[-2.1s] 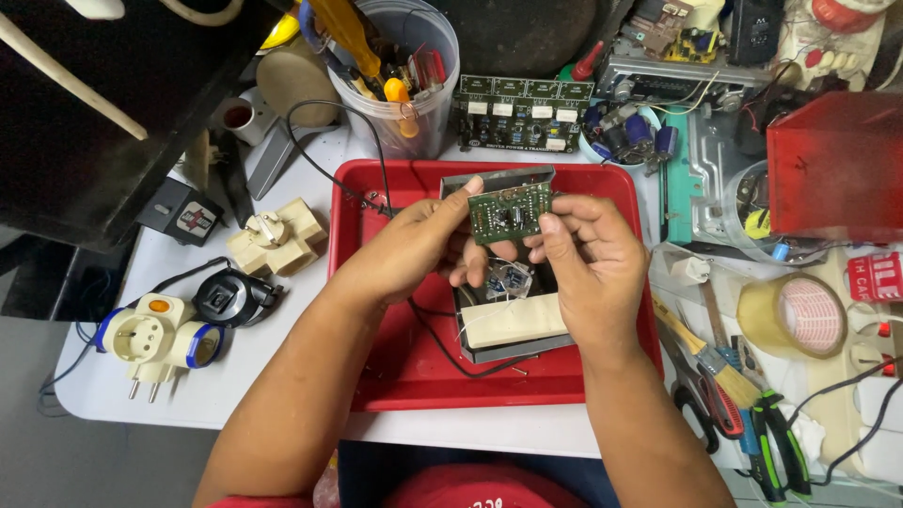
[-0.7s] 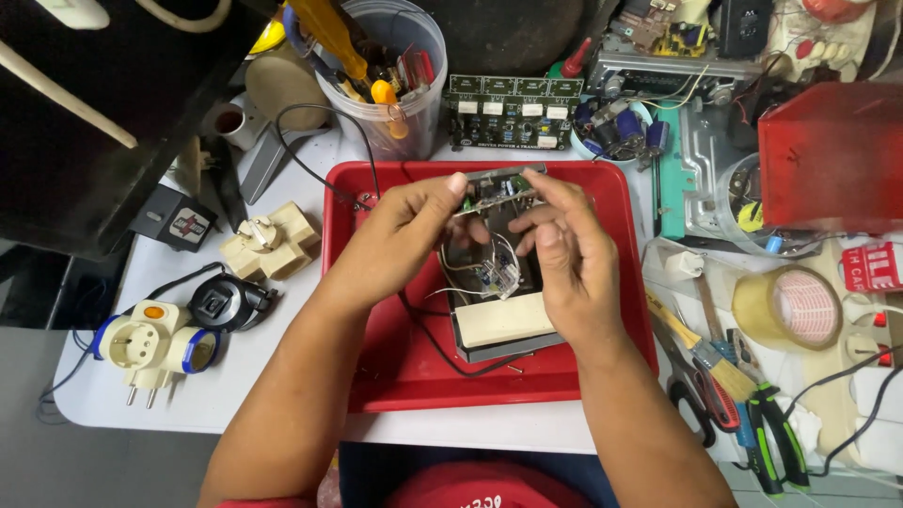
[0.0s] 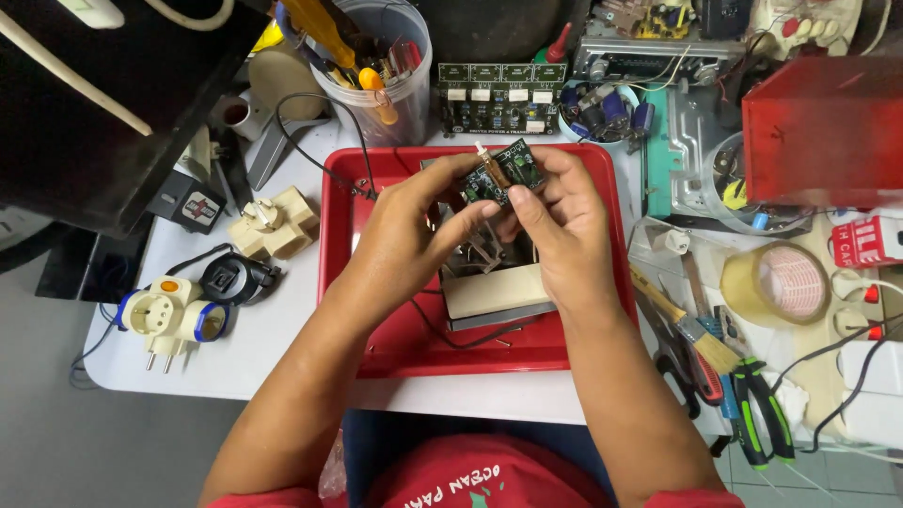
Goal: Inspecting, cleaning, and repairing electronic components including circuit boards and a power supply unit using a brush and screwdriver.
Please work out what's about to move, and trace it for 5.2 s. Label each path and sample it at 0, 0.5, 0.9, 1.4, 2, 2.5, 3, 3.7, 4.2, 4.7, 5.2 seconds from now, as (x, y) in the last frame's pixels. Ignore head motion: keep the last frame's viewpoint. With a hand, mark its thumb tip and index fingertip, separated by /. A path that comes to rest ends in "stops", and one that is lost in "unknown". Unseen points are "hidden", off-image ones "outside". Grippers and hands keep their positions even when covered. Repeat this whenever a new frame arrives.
green circuit board with push switch: (501, 174) (540, 180) (580, 198) (683, 227) (818, 252) (712, 213) (651, 169) (623, 183) (482, 175) (436, 215) (394, 220)
small circuit module with white wires: (480, 247) (481, 245) (487, 243) (518, 235) (602, 262) (665, 282) stops
left hand: (502, 206)/(489, 152) (483, 290)/(467, 232) (502, 270)/(500, 246) (521, 240)/(522, 240) (701, 271)/(675, 279) (670, 348)/(665, 315) (503, 326)/(493, 277) (480, 345)/(462, 273) (429, 265)/(424, 242) (424, 240)/(417, 214) (385, 225)/(382, 221)
right hand: (518, 192)/(527, 153) (551, 200)/(576, 170) (593, 218)/(620, 190) (695, 246)/(723, 222) (826, 273)/(860, 249) (720, 230)/(750, 210) (661, 185)/(687, 156) (626, 199)/(642, 167) (496, 181)/(495, 161) (440, 223)/(429, 206) (456, 238)/(448, 216)

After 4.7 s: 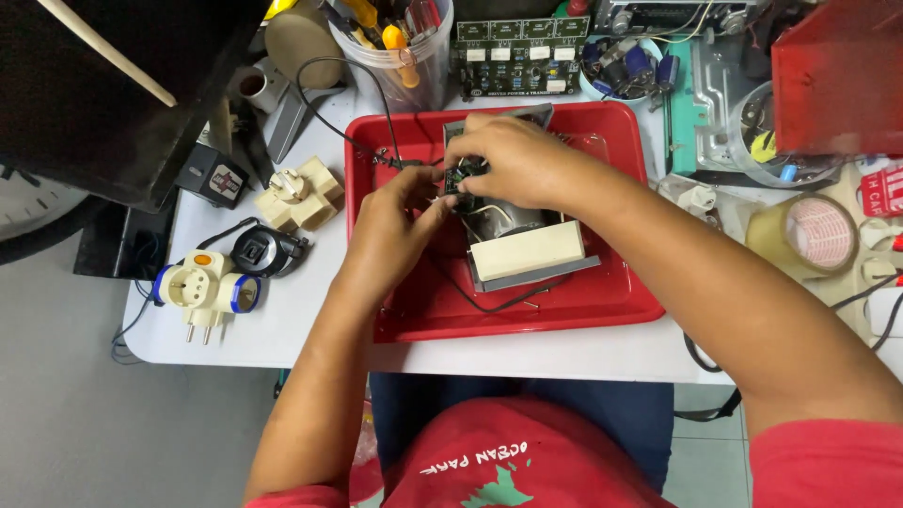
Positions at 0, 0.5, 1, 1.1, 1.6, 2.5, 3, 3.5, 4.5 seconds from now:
green circuit board with push switch: (463, 178) (420, 184) (438, 210) (480, 230) (568, 323) (746, 257) (758, 55) (710, 104) (714, 114)
left hand: (454, 202)/(444, 177) (413, 190)/(408, 187) (418, 215)/(420, 213) (453, 236)/(457, 229) (558, 323)/(556, 309) (550, 335)/(531, 278) (532, 321)/(513, 250) (526, 306)/(515, 257) (507, 300)/(493, 240)
right hand: (466, 186)/(455, 170) (487, 198)/(477, 177) (611, 222)/(603, 202) (608, 257)/(606, 226) (579, 336)/(563, 302) (757, 261)/(754, 251) (770, 45)/(801, 62) (717, 83)/(701, 73) (836, 59)/(896, 89)

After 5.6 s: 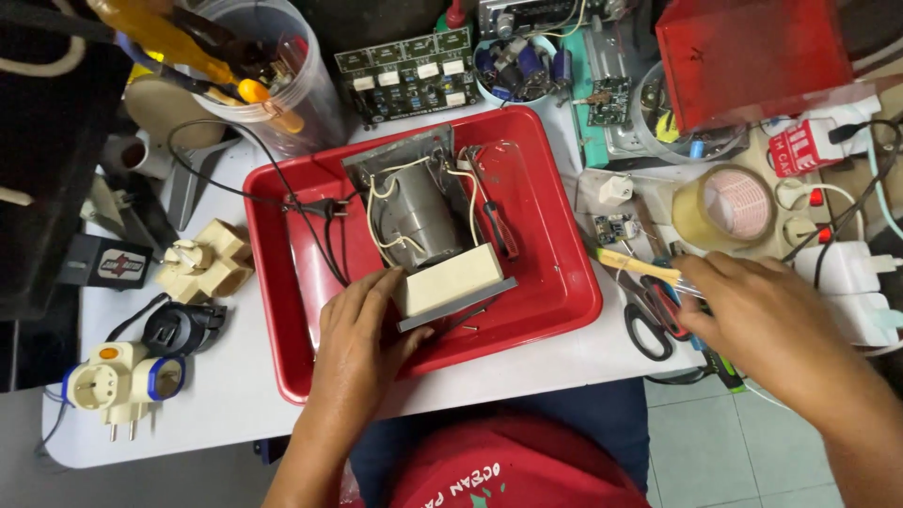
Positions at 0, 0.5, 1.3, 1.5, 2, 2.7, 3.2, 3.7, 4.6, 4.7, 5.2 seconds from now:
paintbrush with green-tipped handle: (652, 270) (806, 209) (634, 168) (609, 160) (522, 172) (504, 175) (508, 186) (510, 183) (523, 171) (510, 186) (494, 117)
right hand: (689, 306)/(683, 276) (796, 253)/(779, 230) (603, 180)/(608, 171) (600, 156)/(579, 162) (518, 171)/(509, 166) (505, 182)/(487, 177) (512, 187)/(495, 189) (521, 181)/(506, 183) (522, 174)/(513, 169) (510, 191)/(502, 189) (491, 117)/(482, 117)

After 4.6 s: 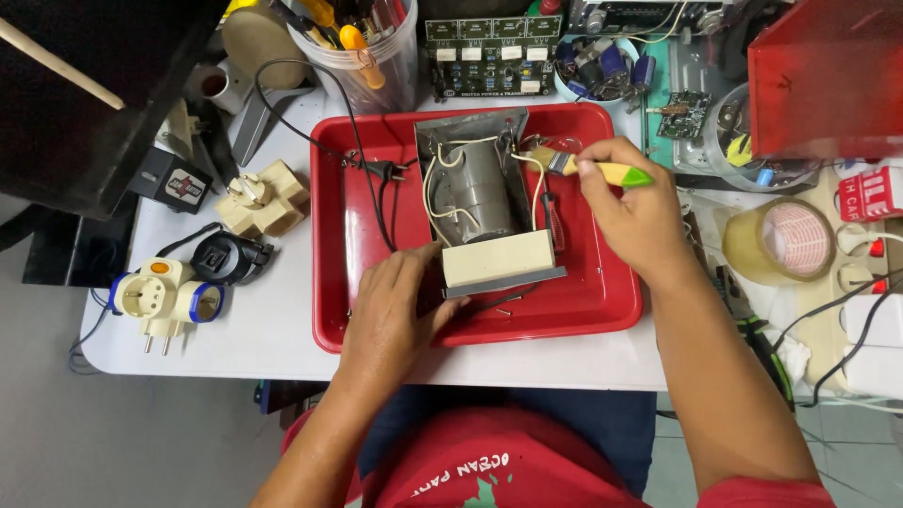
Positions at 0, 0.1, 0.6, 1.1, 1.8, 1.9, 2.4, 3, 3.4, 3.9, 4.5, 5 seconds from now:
paintbrush with green-tipped handle: (590, 168) (574, 181) (579, 107) (532, 109) (534, 126) (564, 105) (460, 147) (454, 133) (511, 106) (535, 105) (661, 104) (642, 300)
right hand: (587, 171)/(579, 165) (571, 186)/(564, 183) (575, 107)/(566, 106) (520, 112)/(517, 113) (536, 141)/(515, 135) (563, 117)/(547, 107) (461, 154)/(446, 149) (449, 147)/(449, 133) (507, 115)/(505, 104) (528, 114)/(528, 107) (679, 125)/(667, 101) (597, 352)/(628, 308)

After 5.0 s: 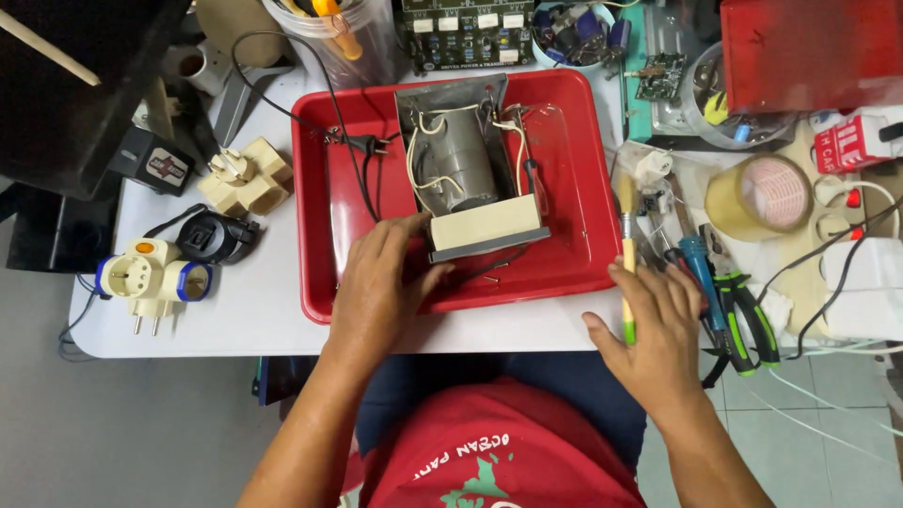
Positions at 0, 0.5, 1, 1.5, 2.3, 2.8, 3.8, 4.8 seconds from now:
paintbrush with green-tipped handle: (628, 257) (635, 211) (600, 189) (620, 201) (628, 283) stops
left hand: (446, 274)/(428, 217) (448, 272)/(431, 218) (450, 275)/(434, 216) (444, 249)/(434, 212) (442, 245)/(430, 218) (440, 238)/(436, 221) (453, 268)/(439, 210) (451, 257)/(439, 214)
right hand: (586, 313)/(615, 267) (605, 277)/(624, 241) (574, 265)/(590, 220) (590, 267)/(610, 221) (532, 248)/(531, 183) (535, 257)/(527, 192) (534, 241)/(530, 192) (551, 245)/(551, 197)

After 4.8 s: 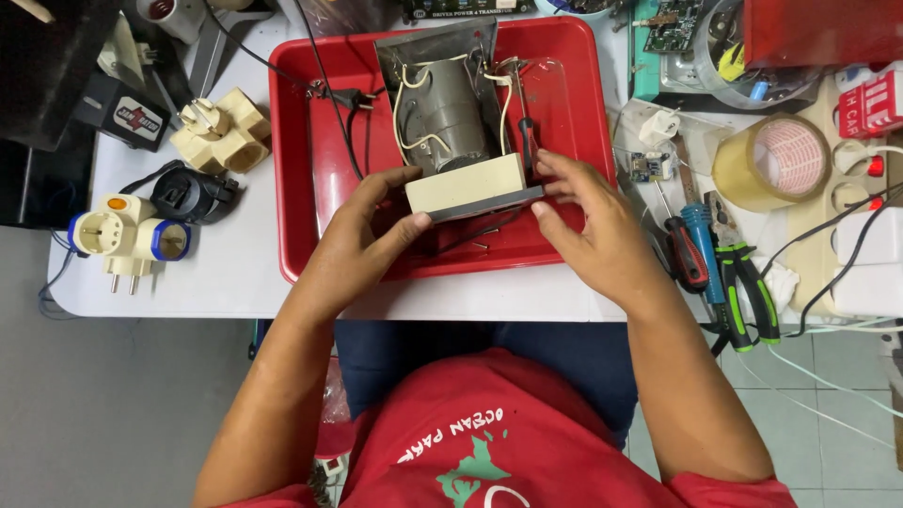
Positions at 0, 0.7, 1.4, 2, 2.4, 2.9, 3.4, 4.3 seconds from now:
left hand: (431, 218)/(421, 172) (414, 214)/(417, 175) (396, 183)/(423, 179) (416, 207)/(417, 180) (410, 196)/(408, 173) (412, 198)/(400, 157) (405, 229)/(409, 170) (414, 211)/(409, 162)
right hand: (538, 207)/(540, 155) (518, 167)/(504, 153) (517, 157)/(502, 154) (640, 111)/(607, 108) (603, 197)/(598, 188) (579, 195)/(582, 205) (561, 176)/(568, 171) (560, 145)/(548, 148)

